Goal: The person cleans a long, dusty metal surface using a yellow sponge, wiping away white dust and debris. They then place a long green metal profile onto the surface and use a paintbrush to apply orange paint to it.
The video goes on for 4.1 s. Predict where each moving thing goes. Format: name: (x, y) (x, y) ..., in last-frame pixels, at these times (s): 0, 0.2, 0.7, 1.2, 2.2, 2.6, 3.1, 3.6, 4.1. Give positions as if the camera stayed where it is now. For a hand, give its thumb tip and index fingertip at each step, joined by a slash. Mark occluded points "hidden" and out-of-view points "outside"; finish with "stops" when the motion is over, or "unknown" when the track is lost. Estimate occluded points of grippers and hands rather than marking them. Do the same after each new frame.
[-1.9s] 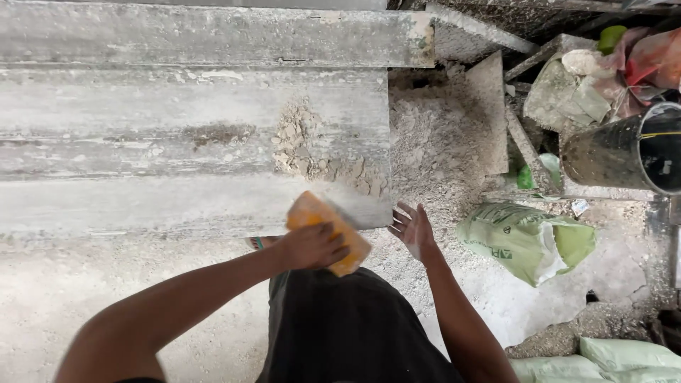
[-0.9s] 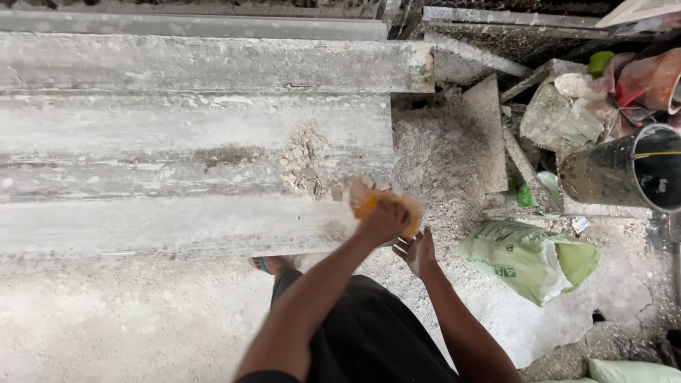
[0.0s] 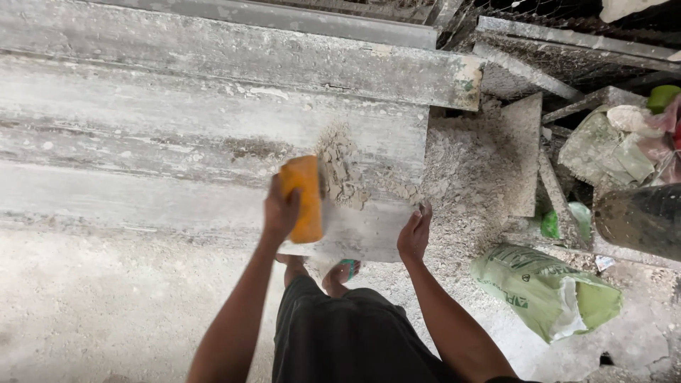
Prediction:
orange plastic scraper: (302, 199) (319, 198) (364, 190) (399, 174) (379, 173) (386, 175) (396, 172) (272, 173) (325, 160)
left hand: (302, 192)/(287, 177) (317, 189)/(306, 174) (368, 180)/(353, 163) (397, 162)/(389, 149) (384, 161)/(373, 152) (389, 165)/(377, 157) (397, 158)/(389, 152) (275, 155)/(264, 151) (326, 145)/(313, 133)
right hand: (418, 211)/(428, 201) (418, 210)/(428, 202) (421, 210)/(434, 202) (420, 214)/(434, 204) (428, 219)/(438, 210) (428, 220)/(436, 212) (428, 217)/(437, 210) (425, 212)/(433, 211) (424, 212)/(429, 212)

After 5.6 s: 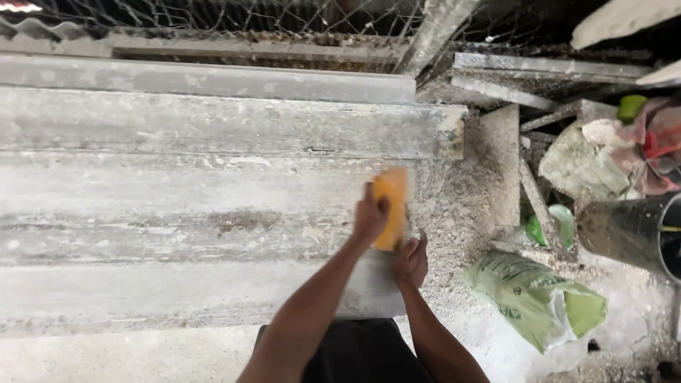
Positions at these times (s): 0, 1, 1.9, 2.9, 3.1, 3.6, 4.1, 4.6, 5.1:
orange plastic scraper: (389, 209) (427, 201) (249, 336) outside outside outside outside outside outside
left hand: (394, 200)/(382, 186) (423, 215)/(420, 207) (236, 325)/(245, 327) outside outside outside outside outside outside
right hand: (418, 240)/(423, 232) (418, 233)/(419, 225) (355, 218)/(354, 224) outside outside outside outside outside outside

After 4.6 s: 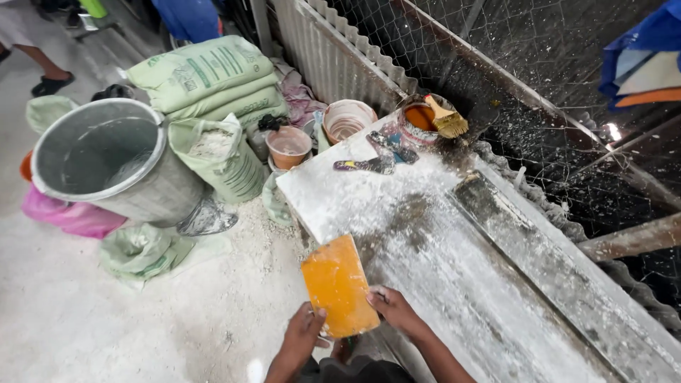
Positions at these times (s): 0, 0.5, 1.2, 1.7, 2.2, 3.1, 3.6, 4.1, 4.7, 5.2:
orange plastic scraper: (339, 287) (295, 166) (344, 142) (347, 139) (331, 138) (377, 133) (373, 120) stops
putty knife with purple and yellow handle: (362, 165) (362, 165) (371, 174) (370, 176) (352, 147) (362, 143) (354, 150) (363, 148) (364, 138) (364, 138)
left hand: (321, 311)/(325, 308) (284, 186)/(288, 188) (332, 149)/(331, 157) (332, 148)/(332, 155) (322, 139)/(320, 148) (360, 155)/(363, 160) (343, 165)/(345, 172) (348, 163)/(350, 153) (376, 197)/(373, 195) (470, 222)/(480, 212)
right hand: (371, 296)/(364, 294) (368, 200)/(371, 190) (374, 179)/(369, 171) (374, 188)/(368, 175) (357, 156)/(353, 150) (362, 161)/(357, 151) (348, 174)/(353, 160) (390, 259)/(408, 257) (389, 270)/(405, 266) (475, 352)/(493, 348)

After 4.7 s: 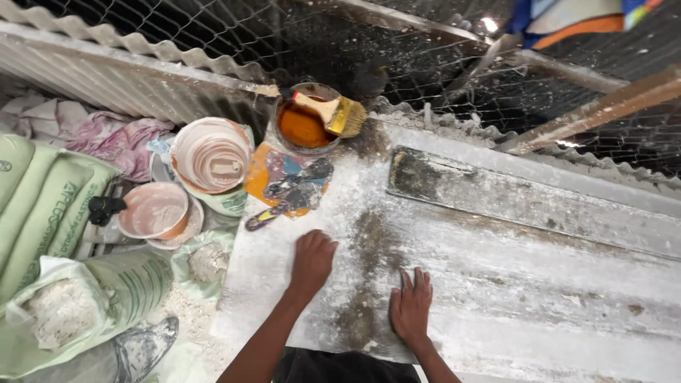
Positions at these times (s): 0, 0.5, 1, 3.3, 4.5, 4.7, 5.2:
long olive-green profile mold: (541, 204) (541, 204) (574, 232) (537, 342) (504, 337) (517, 345) (511, 341)
left hand: (336, 246)/(330, 244) (421, 187)/(420, 170) (448, 194)/(440, 162) (377, 355)/(365, 342) (330, 324)/(321, 326) (333, 324)/(324, 329) (326, 324)/(310, 330)
right hand: (396, 291)/(403, 272) (497, 290)/(506, 276) (511, 291)/(520, 280) (573, 375)/(555, 375) (545, 369)/(549, 376) (526, 359)/(529, 349) (487, 342)/(481, 325)

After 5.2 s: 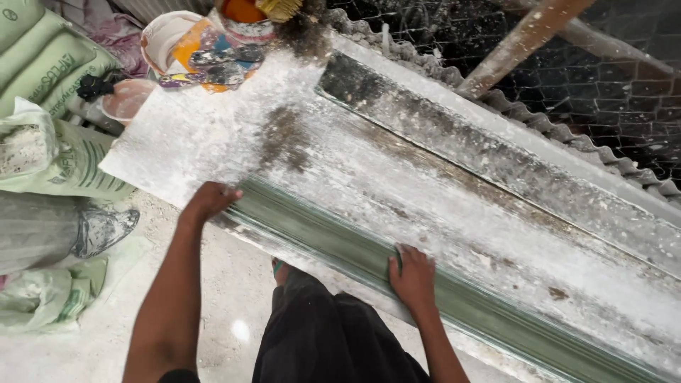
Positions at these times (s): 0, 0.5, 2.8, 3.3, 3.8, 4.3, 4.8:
long olive-green profile mold: (436, 287) (408, 285) stops
long dark green profile mold: (500, 170) (500, 170) (513, 252) (521, 246) (483, 240) (456, 215) (463, 215)
left hand: (242, 197)/(231, 203) (349, 124)/(352, 120) unknown
right hand: (392, 260)/(395, 246) (442, 232)/(461, 215) (505, 263)/(494, 271) (536, 274)/(531, 282) (492, 277)/(495, 274) (524, 285)/(517, 280) (529, 279)/(521, 278)

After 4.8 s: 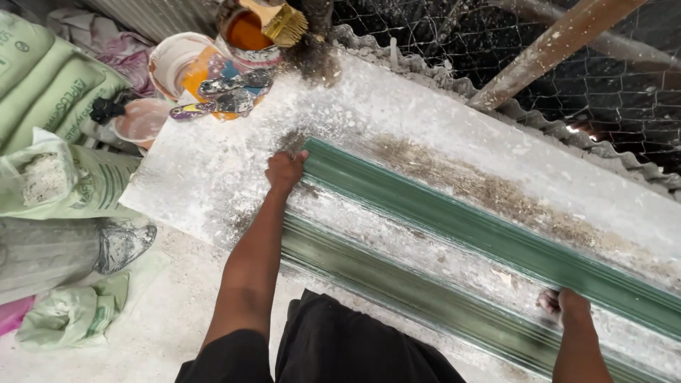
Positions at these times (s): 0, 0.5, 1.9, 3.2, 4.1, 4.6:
long dark green profile mold: (495, 236) (466, 233) stops
wide paintbrush: (271, 18) (271, 18) (271, 18) (254, 10) (243, 19) (249, 15)
left hand: (304, 155)/(297, 168) (277, 170)/(274, 177) (275, 198)/(275, 166) (263, 22)/(254, 23) (252, 28)/(257, 21) (258, 34)/(261, 27)
right hand: (562, 292)/(553, 291) (516, 278)/(514, 273) (284, 182)/(266, 177) (251, 170)/(257, 155) stops

